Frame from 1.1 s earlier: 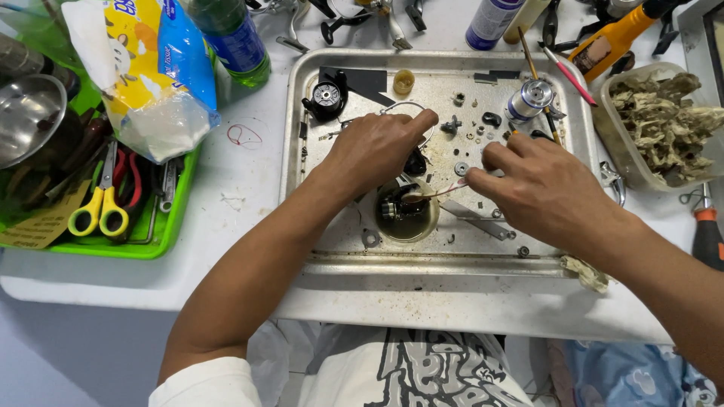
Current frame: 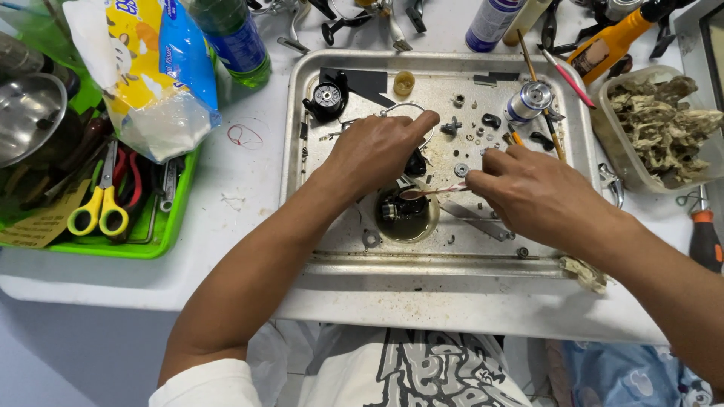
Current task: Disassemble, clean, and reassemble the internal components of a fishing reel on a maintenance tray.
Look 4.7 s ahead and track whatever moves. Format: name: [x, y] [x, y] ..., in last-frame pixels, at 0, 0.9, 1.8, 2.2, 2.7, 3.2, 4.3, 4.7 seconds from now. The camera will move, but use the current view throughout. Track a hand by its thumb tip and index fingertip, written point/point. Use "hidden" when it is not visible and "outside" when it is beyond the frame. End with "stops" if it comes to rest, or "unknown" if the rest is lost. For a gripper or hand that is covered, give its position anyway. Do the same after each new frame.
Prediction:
toothbrush: [459, 188] [471, 199] [469, 199] [470, 199] [467, 203] [469, 208] [467, 207] [462, 203]
black fishing reel body: [403, 205] [401, 204] [416, 191] [414, 193] [420, 179] [417, 187] [416, 185] [422, 181]
left hand: [396, 143]/[424, 128] [405, 140]/[431, 124] [407, 128]/[412, 109] [399, 129]/[401, 119] [393, 117]/[394, 111] [395, 124]/[396, 117] [395, 127]/[396, 108] [395, 125]/[395, 103]
right hand: [493, 195]/[479, 182] [508, 212]/[488, 195] [488, 217]/[489, 211] [493, 208]/[495, 209] [485, 222]/[486, 215] [485, 222]/[490, 221] [480, 217]/[482, 214] [477, 215]/[477, 212]

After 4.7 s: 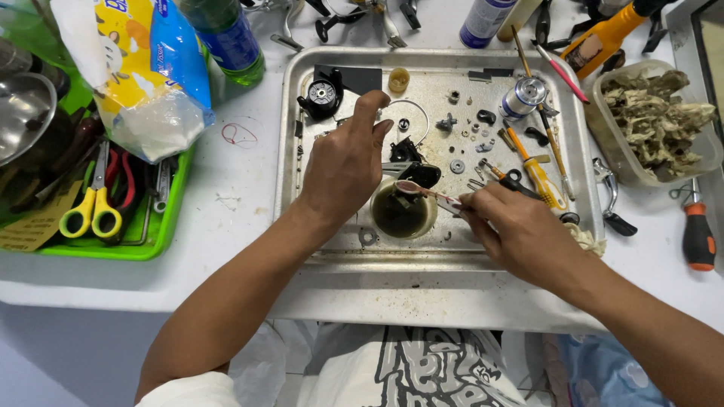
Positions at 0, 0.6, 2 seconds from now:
toothbrush: [455, 202] [469, 154] [489, 183]
metal gripping tongs: [388, 167] [391, 174] [404, 205]
left hand: [386, 125]/[386, 104] [394, 135]/[391, 110] [403, 219]/[416, 197]
right hand: [470, 215]/[470, 212] [455, 194]/[460, 189] [492, 217]/[492, 187]

